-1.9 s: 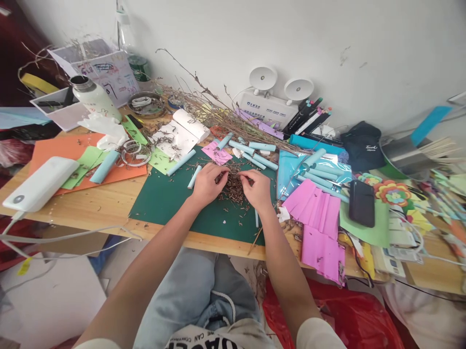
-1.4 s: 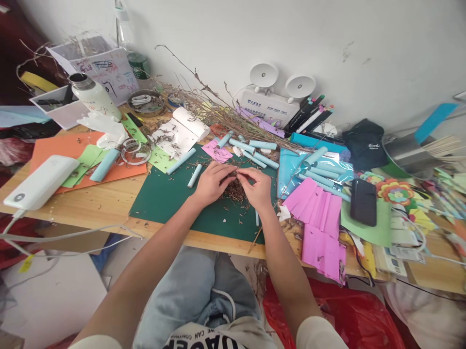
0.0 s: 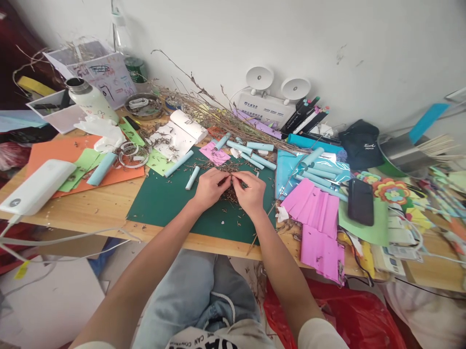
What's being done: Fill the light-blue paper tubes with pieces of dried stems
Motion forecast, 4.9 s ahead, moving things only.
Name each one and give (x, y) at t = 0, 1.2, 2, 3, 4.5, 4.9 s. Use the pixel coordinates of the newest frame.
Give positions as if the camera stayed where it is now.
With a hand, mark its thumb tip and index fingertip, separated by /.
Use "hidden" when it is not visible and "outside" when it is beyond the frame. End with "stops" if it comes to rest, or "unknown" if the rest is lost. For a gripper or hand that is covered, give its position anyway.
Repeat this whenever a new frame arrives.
right hand: (236, 176)/(230, 174) (237, 175)/(234, 173) (234, 177)/(232, 176) (237, 175)/(232, 172) (242, 173)/(240, 172) (235, 176)/(231, 170)

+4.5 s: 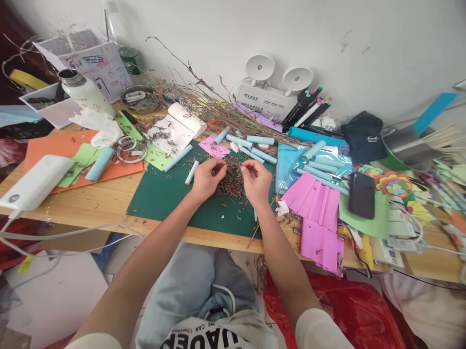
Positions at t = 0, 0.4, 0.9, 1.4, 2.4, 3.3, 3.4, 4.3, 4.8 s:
small dried twig: hidden hidden hidden hidden (233, 154) (234, 167) stops
left hand: (227, 167)/(227, 167) (228, 169)/(233, 165) (223, 168)/(229, 164) (211, 162)/(215, 158) (214, 162)/(218, 159) (230, 169)/(231, 171) stops
right hand: (242, 167)/(239, 166) (234, 170)/(230, 164) (242, 167)/(237, 165) (235, 164)/(236, 159) (235, 155)/(232, 156) (241, 167)/(235, 169) (239, 168)/(234, 164) (237, 170)/(231, 168) (239, 169)/(233, 165)

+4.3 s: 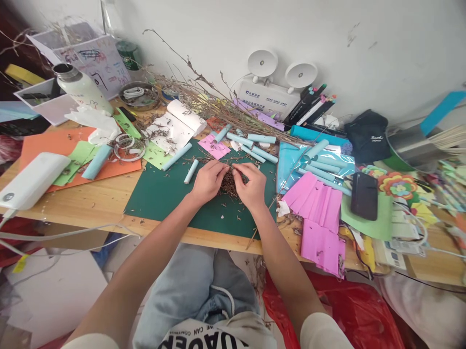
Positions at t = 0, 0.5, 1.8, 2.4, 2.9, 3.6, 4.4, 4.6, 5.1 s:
long thin dried stem: hidden hidden hidden hidden hidden hidden (217, 148) (220, 144) (226, 177)
left hand: (227, 167)/(229, 172) (228, 168)/(230, 171) (228, 169)/(230, 171) (229, 169)/(230, 172) (230, 172)/(232, 174) (221, 181)/(227, 179) (145, 270)/(144, 278) (174, 244)/(177, 243) (222, 184)/(224, 179)
right hand: (237, 170)/(231, 168) (239, 169)/(234, 164) (240, 169)/(234, 168) (241, 168)/(234, 167) (243, 168)/(237, 170) (238, 171)/(234, 172) (216, 159)/(217, 162) (222, 143)/(220, 148) (227, 179)/(227, 180)

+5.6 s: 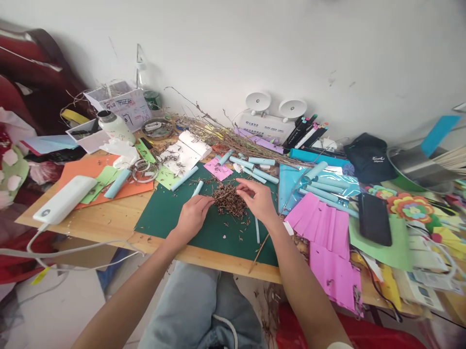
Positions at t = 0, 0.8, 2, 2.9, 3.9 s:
left hand: (212, 202)/(215, 202) (213, 209)/(215, 210) (213, 210)/(213, 215) stops
right hand: (239, 190)/(234, 183) (242, 193)/(238, 196) (242, 193)/(237, 195) (242, 191)/(238, 191) (248, 188)/(244, 193)

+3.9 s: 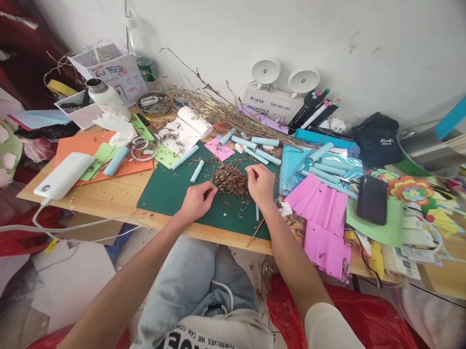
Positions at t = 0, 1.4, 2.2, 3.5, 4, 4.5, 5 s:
right hand: (249, 168)/(245, 173) (243, 170)/(239, 174) (235, 175)/(232, 177) (247, 168)/(245, 173) (248, 171)/(240, 165) (238, 175)/(233, 177) (238, 175)/(236, 180)

